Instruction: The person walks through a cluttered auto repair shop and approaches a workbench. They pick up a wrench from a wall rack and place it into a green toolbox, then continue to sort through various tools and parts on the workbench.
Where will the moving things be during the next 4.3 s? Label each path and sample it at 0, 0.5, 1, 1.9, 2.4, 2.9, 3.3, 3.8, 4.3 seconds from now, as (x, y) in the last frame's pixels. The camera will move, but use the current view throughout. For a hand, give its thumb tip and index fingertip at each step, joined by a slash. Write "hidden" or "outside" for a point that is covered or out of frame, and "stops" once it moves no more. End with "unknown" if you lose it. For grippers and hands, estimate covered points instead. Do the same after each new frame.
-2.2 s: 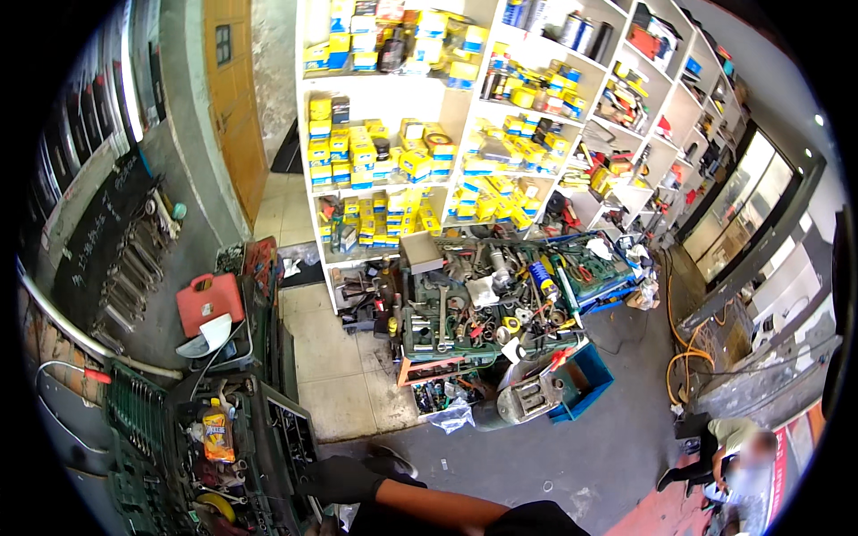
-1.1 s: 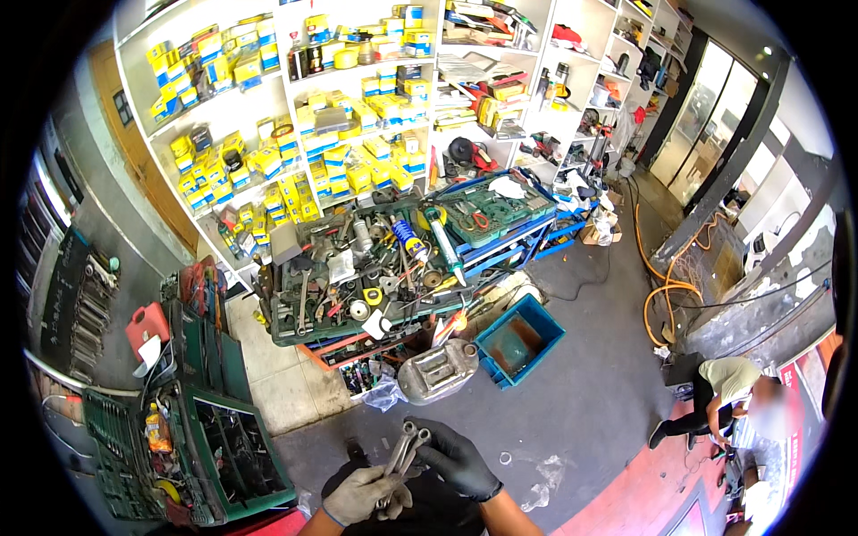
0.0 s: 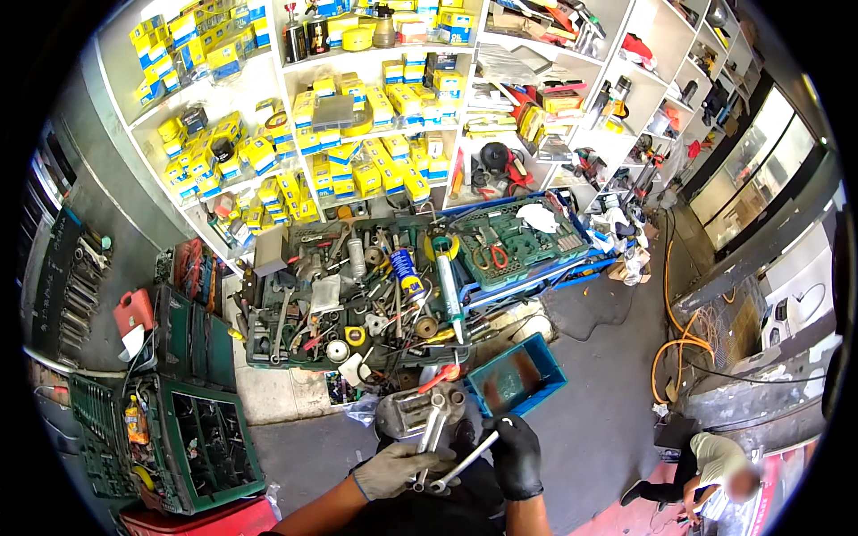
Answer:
bunch of silver wrenches: (434, 434) (481, 435) (460, 418) (466, 406) (469, 421) (477, 431) (482, 429) (473, 427) hidden
left hand: (437, 457)/(453, 458) (479, 455)/(483, 462) (448, 430)/(453, 430) (467, 416)/(470, 429) (472, 435)/(460, 443) (477, 442)/(476, 453) (474, 453)/(472, 461) (479, 443)/(462, 443) (510, 454)/(500, 439)
right hand: (504, 421)/(489, 422) (492, 418)/(485, 418) (497, 413)/(488, 410) (498, 399)/(485, 393) (487, 415)/(480, 416) (491, 407)/(484, 407) (505, 398)/(489, 401) (485, 403)/(476, 410) (504, 417)/(503, 422)

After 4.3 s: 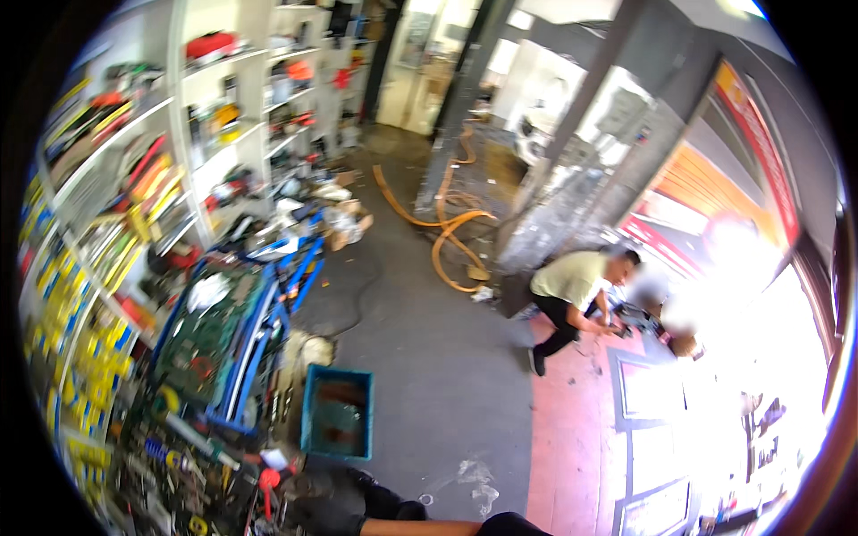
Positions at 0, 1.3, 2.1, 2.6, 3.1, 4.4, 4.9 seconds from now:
blue tool cart drawer: (255, 348) (255, 348) (255, 348) (255, 348) (255, 348) (287, 365) (282, 361)
left hand: outside outside (336, 359)/(326, 380) (333, 359)/(322, 369) (226, 361)/(224, 368) (207, 350)/(204, 357) (204, 347)/(204, 356)
right hand: (293, 519)/(302, 517) (309, 530)/(312, 521) (322, 346)/(335, 355) (313, 348)/(323, 352) (277, 368)/(269, 363) (305, 359)/(302, 365) (297, 369)/(294, 365)

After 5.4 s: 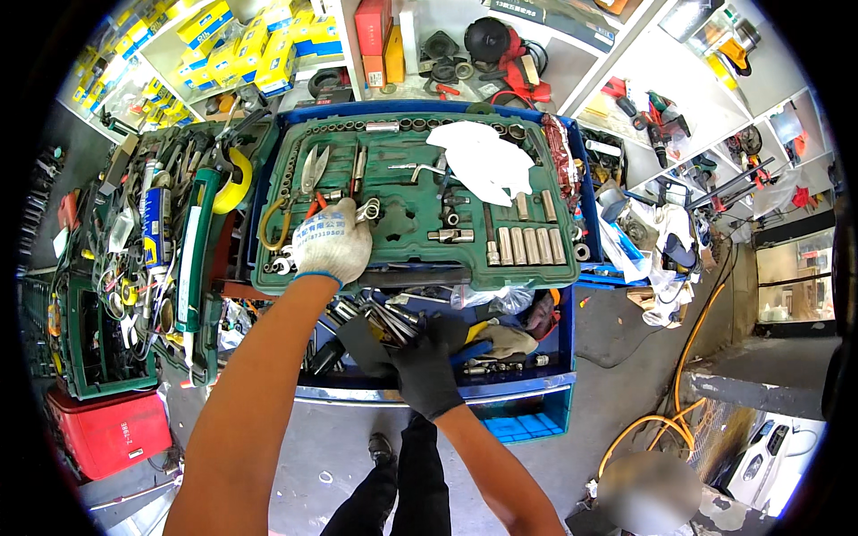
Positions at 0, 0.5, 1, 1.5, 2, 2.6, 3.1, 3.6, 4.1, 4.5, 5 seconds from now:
black sandpaper sheet: (395, 346) (484, 334) (477, 325) (478, 325) (466, 348) (552, 356) (493, 305) (490, 307) (490, 300) stops
right hand: (404, 372)/(400, 353) (521, 359)/(517, 336) (534, 346)/(516, 328) (467, 331)/(461, 310) (479, 351)/(483, 335) (553, 360)/(549, 349) (486, 311)/(487, 303) (503, 299)/(491, 298) (508, 320)/(502, 312) (464, 417)/(470, 405) (456, 400)/(458, 394)

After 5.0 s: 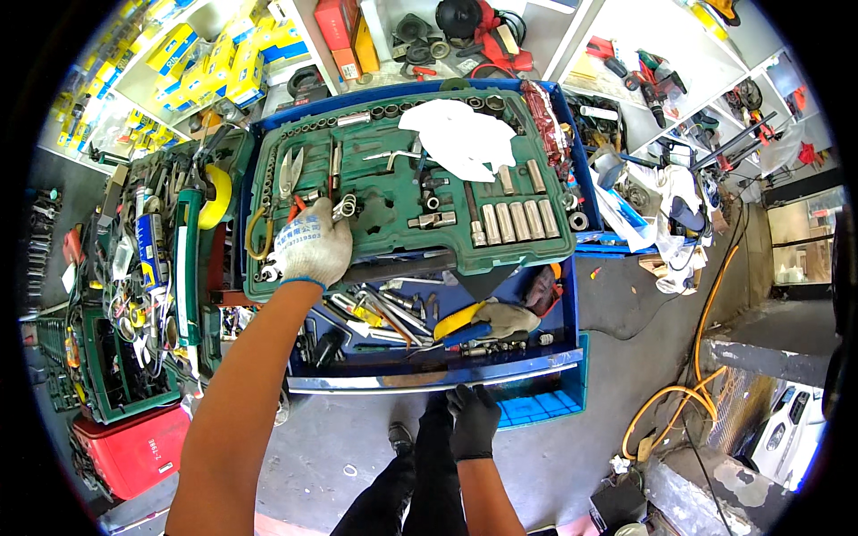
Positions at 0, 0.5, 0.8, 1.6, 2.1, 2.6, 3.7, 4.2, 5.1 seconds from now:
bunch of silver wrenches: (315, 234) (313, 233) (317, 234) (275, 397) (263, 517) outside (265, 517) hidden hidden
blue tool cart drawer: (429, 335) (415, 282) (411, 280) (411, 280) (411, 280) (411, 280) hidden hidden hidden
caulking gun with green and white tube: (188, 264) (188, 264) (188, 264) (188, 264) (188, 264) (188, 264) (151, 213) (151, 21) (325, 79)
left hand: (340, 217)/(325, 217) (339, 217)/(326, 215) (341, 218)/(330, 221) (292, 389)/(289, 370) (259, 509)/(266, 512) (283, 534)/outside (253, 503)/(271, 503) (249, 488)/(266, 486) (262, 518)/(271, 511)
right hand: (459, 387)/(461, 380) (449, 298)/(452, 275) (457, 344)/(447, 334) (464, 420)/(456, 413) (360, 405)/(359, 403) (241, 329)/(249, 325) (167, 171)/(182, 169) (166, 34)/(192, 10) (334, 55)/(340, 51)

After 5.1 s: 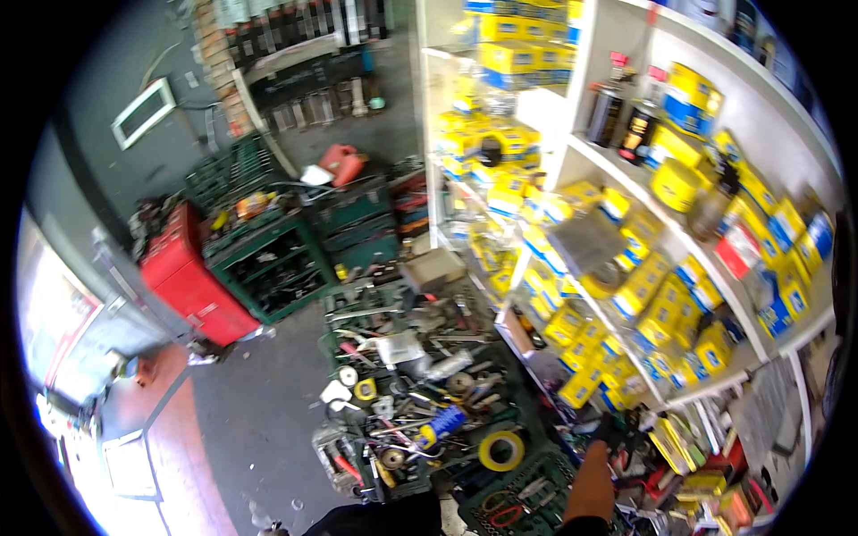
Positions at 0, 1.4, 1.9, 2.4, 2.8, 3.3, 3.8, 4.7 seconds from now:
bunch of silver wrenches: hidden (280, 527) outside outside outside outside outside outside
caulking gun with green and white tube: (594, 429) (613, 424) (604, 415) (598, 420) (603, 415) stops
blue and yellow spray can: (441, 427) (441, 427) (441, 427) (441, 427) (445, 424) (513, 396) (497, 418) (473, 428)
left hand: (277, 523)/(284, 525) (282, 524)/(292, 532) outside outside outside outside outside outside
right hand: (612, 412)/(617, 409) (615, 416)/(623, 416) (608, 434)/(618, 425) (573, 420)/(575, 417) (437, 441)/(421, 423) (510, 407)/(518, 383) (500, 427)/(500, 399) (469, 442)/(460, 415)

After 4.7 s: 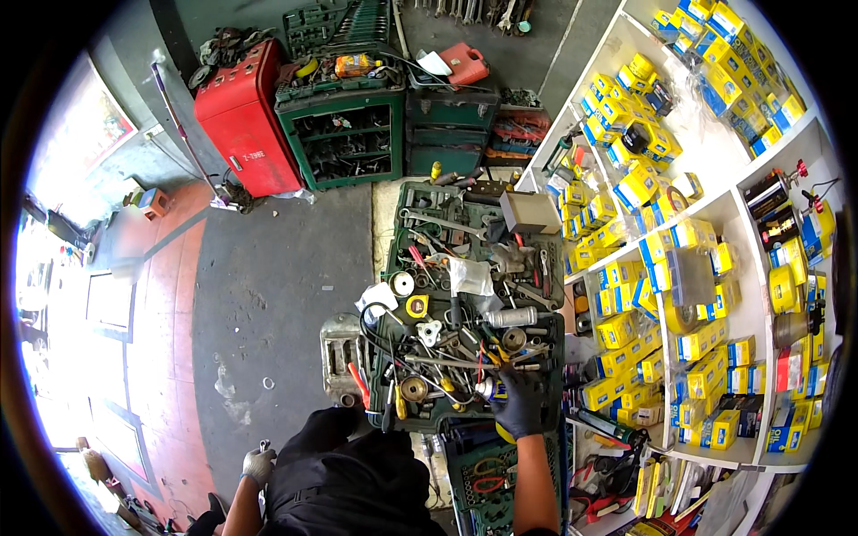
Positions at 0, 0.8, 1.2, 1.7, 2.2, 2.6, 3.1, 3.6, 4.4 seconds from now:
bunch of silver wrenches: (263, 452) (260, 447) (250, 448) (250, 452) (242, 446) hidden hidden hidden (221, 131)
left hand: (274, 454)/(275, 455) (271, 453)/(271, 454) (261, 448)/(264, 454) (250, 440)/(264, 455) (243, 434)/(250, 452) (220, 451)/(229, 465) (193, 447)/(193, 457) (179, 346)/(177, 352) (218, 123)/(230, 123)
right hand: (498, 402)/(505, 372) (458, 414)/(470, 400) (451, 423)/(461, 408) (448, 424)/(457, 410) (425, 426)/(434, 414) (333, 432)/(335, 417) (266, 416)/(272, 407) (261, 352)/(271, 345) (221, 158)/(217, 166)

